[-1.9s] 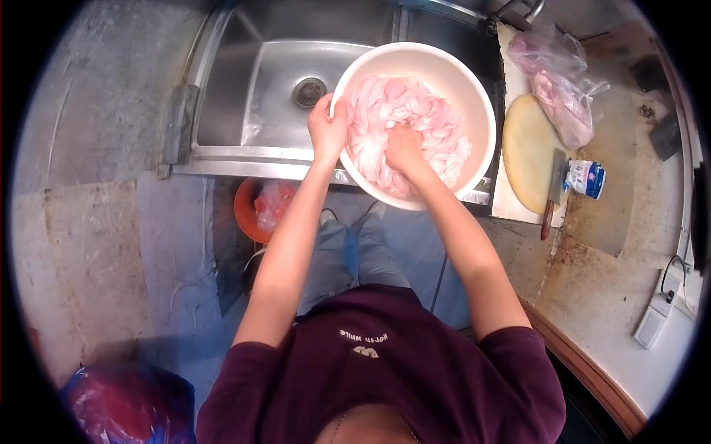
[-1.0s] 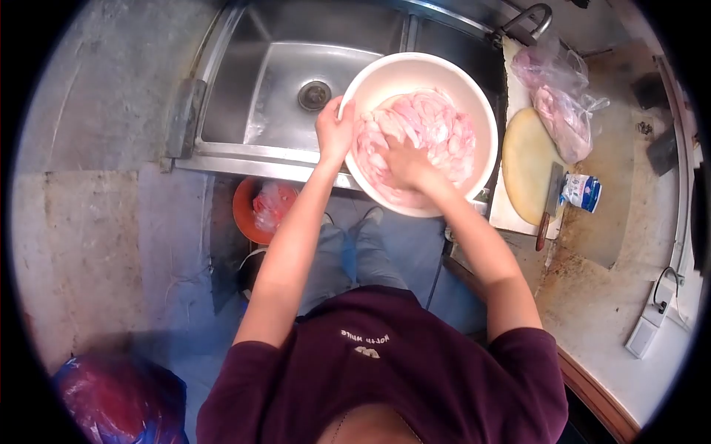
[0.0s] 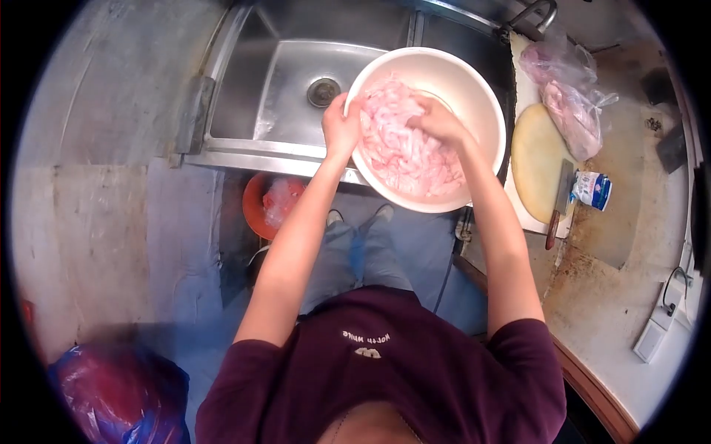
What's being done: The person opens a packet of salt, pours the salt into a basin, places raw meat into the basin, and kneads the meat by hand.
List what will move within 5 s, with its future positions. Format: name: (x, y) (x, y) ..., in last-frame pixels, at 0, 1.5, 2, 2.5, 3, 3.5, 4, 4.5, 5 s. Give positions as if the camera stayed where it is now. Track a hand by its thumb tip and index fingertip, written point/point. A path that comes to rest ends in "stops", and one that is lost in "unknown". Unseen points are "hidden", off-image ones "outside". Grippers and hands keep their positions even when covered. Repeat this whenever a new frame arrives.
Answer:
pile of raw pink meat: (409, 140) (425, 130) (422, 134) (414, 131) (420, 131) (417, 143) (418, 133) (433, 136) (419, 126)
right hand: (409, 126)/(405, 105) (393, 140)/(384, 124) (447, 113)/(451, 96) (385, 165)/(383, 124) (437, 117)/(429, 97) (408, 135)/(405, 122) (398, 93)/(402, 68) (410, 155)/(397, 140) (422, 160)/(414, 140)

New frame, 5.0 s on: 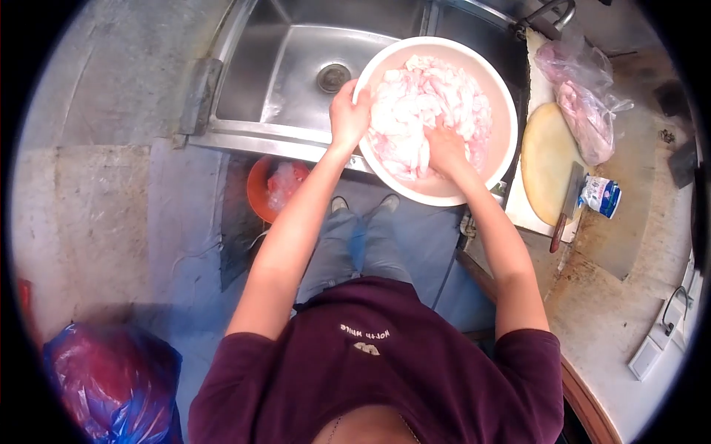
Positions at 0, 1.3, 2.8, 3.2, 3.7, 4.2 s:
pile of raw pink meat: (428, 117) (428, 122) (434, 127) (429, 120) (417, 126) (437, 117)
right hand: (429, 151)/(422, 130) (405, 154)/(392, 120) (407, 159)/(411, 143) (444, 112)/(439, 96) (430, 99)/(421, 95) (404, 116)/(411, 99)

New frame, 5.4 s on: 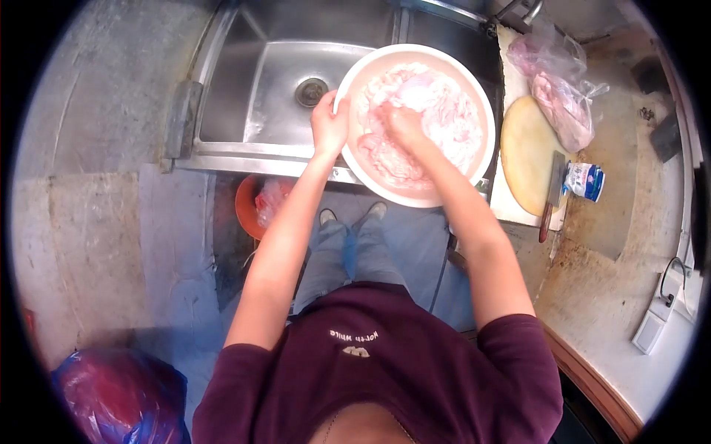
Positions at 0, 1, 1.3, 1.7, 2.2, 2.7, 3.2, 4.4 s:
pile of raw pink meat: (419, 125) (415, 127) (410, 119) (402, 131) (411, 129) (411, 127) (407, 145) (415, 136)
right hand: (381, 111)/(382, 116) (363, 161)/(368, 148) (408, 132)/(406, 118) (401, 90)/(401, 81) (379, 141)/(379, 122) (427, 87)/(426, 68) (397, 139)/(394, 128) (370, 134)/(368, 131)

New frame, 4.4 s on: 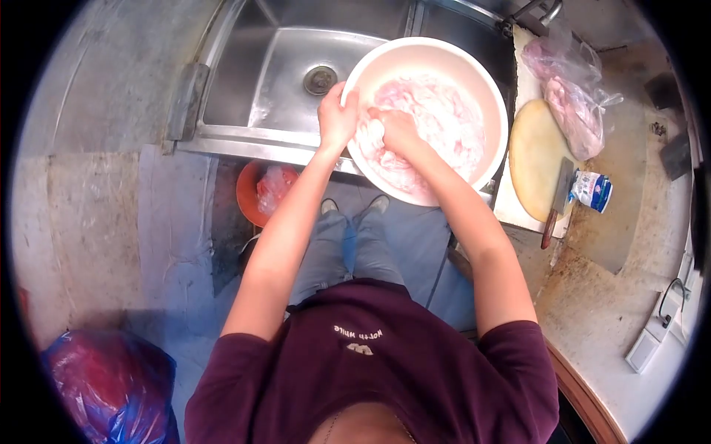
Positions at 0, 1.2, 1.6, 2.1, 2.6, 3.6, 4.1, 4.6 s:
pile of raw pink meat: (422, 130) (418, 120) (421, 118) (415, 119) (409, 121) (416, 123) (415, 130) (410, 117)
right hand: (376, 125)/(374, 122) (380, 147)/(375, 124) (412, 131)/(407, 110) (442, 154)/(441, 118) (425, 130)/(417, 111) (450, 114)/(456, 74) (398, 136)/(395, 120) (413, 74)/(420, 61)

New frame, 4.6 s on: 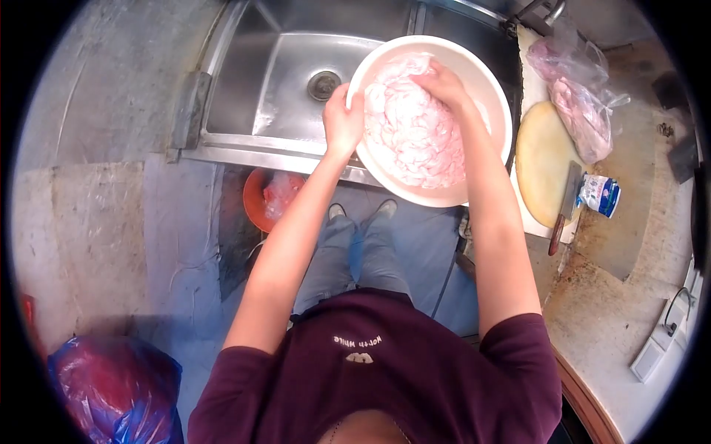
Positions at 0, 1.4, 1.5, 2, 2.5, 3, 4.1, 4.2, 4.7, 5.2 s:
pile of raw pink meat: (414, 123) (426, 137) (428, 127) (427, 122) (422, 133) (420, 133) (426, 129) stops
right hand: (416, 79)/(423, 66) (403, 155)/(403, 143) (397, 163)/(393, 146) (385, 118)/(392, 95) (393, 140)/(393, 112) (384, 136)/(378, 119) (409, 129)/(409, 110) (427, 130)/(425, 112) (384, 123)/(374, 109) (463, 118)/(463, 110)

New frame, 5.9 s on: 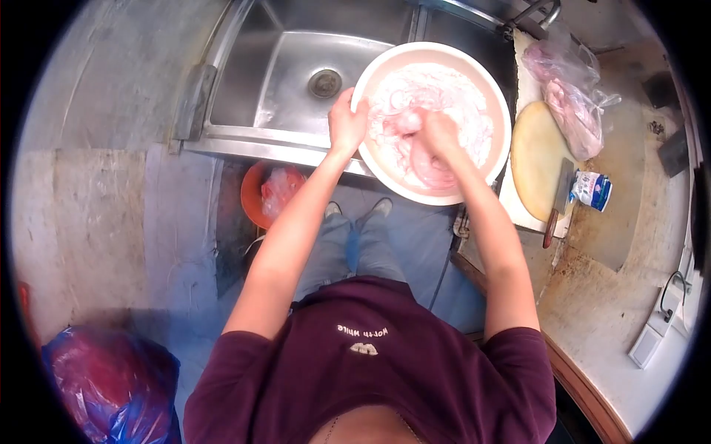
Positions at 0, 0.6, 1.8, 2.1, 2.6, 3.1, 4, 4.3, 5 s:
right hand: (416, 130)/(413, 113) (441, 155)/(439, 130) (450, 94)/(444, 92) (449, 92)/(453, 83) (454, 111)/(450, 105) (451, 115)/(460, 85) (390, 130)/(378, 112) (421, 119)/(412, 102) (420, 137)/(414, 127)

